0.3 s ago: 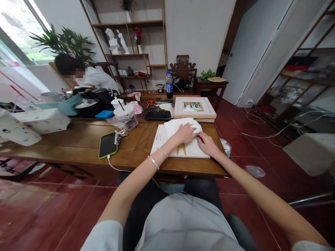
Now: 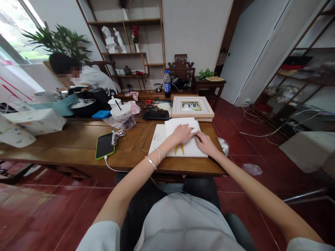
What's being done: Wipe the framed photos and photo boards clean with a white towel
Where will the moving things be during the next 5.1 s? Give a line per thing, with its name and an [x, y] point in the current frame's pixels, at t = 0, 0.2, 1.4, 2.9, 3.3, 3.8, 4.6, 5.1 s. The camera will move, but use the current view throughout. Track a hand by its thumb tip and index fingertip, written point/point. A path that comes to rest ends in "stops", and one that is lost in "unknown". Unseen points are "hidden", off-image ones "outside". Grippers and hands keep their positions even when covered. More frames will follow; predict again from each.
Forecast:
white folded towel: [181, 128] [175, 127] [159, 154] [160, 133] [161, 138] [168, 146] [169, 137] [174, 143]
left hand: [196, 132]/[193, 132] [188, 133]/[186, 133] [176, 161]/[175, 160] [174, 142]/[174, 140] [176, 147]/[175, 145] [184, 157]/[183, 155] [184, 150]/[183, 147] [189, 155]/[188, 152]

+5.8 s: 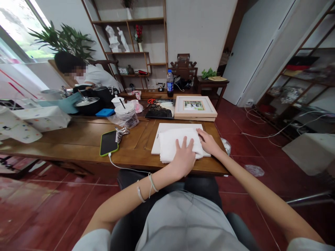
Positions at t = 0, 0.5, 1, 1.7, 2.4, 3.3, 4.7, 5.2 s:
white folded towel: [180, 144] [179, 142] [178, 135] [178, 142] [179, 149] [177, 143] [180, 152] [175, 133]
left hand: [195, 158]/[194, 153] [194, 154]/[193, 150] [193, 148]/[192, 144] [193, 154]/[192, 151] [194, 163]/[193, 159] [192, 157]/[191, 153] [193, 166]/[193, 162] [188, 145]/[187, 141]

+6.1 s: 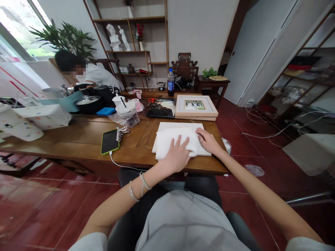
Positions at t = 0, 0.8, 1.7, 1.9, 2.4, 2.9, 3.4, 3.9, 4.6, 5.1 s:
white folded towel: [176, 142] [177, 150] [181, 140] [183, 153] [180, 142] [181, 143] [182, 145] [181, 136] [183, 147] [181, 141]
left hand: [190, 155]/[189, 152] [191, 164]/[190, 160] [194, 150]/[194, 146] [197, 165]/[197, 160] [197, 157]/[195, 152] [195, 156]/[194, 152] [198, 159]/[196, 155] [196, 147]/[194, 143] [198, 160]/[197, 155] [196, 154]/[195, 150]

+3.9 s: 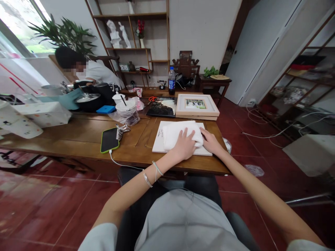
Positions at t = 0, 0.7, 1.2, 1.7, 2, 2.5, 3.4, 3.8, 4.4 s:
white folded towel: [182, 135] [184, 146] [182, 141] [182, 141] [181, 133] [183, 140] [179, 129] [185, 157] [175, 128]
left hand: [197, 146]/[195, 143] [199, 160]/[198, 155] [196, 154]/[196, 150] [197, 154]/[196, 150] [195, 145]/[194, 141] [198, 151]/[197, 146] [194, 138]/[193, 135] [200, 172]/[198, 168] [190, 139]/[189, 136]

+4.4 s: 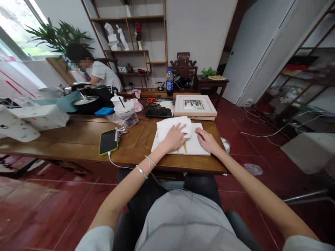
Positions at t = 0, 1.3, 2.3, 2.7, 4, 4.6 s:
left hand: [188, 139]/[187, 136] [185, 136]/[184, 134] [191, 139]/[189, 136] [188, 143]/[187, 141] [185, 145]/[184, 142] [185, 146]/[184, 142]

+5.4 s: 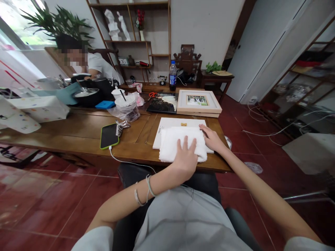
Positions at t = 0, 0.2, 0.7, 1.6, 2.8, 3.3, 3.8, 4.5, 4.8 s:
white folded towel: [182, 144] [181, 137] [169, 123] [162, 121] [156, 119] [158, 150] [159, 126] [163, 141] [163, 121]
left hand: [195, 158]/[195, 155] [195, 150]/[194, 146] [183, 133]/[182, 131] [178, 129]/[176, 127] [169, 127]/[167, 125] [170, 161]/[170, 160] [173, 132]/[172, 131] [176, 151]/[176, 149] [175, 129]/[175, 128]

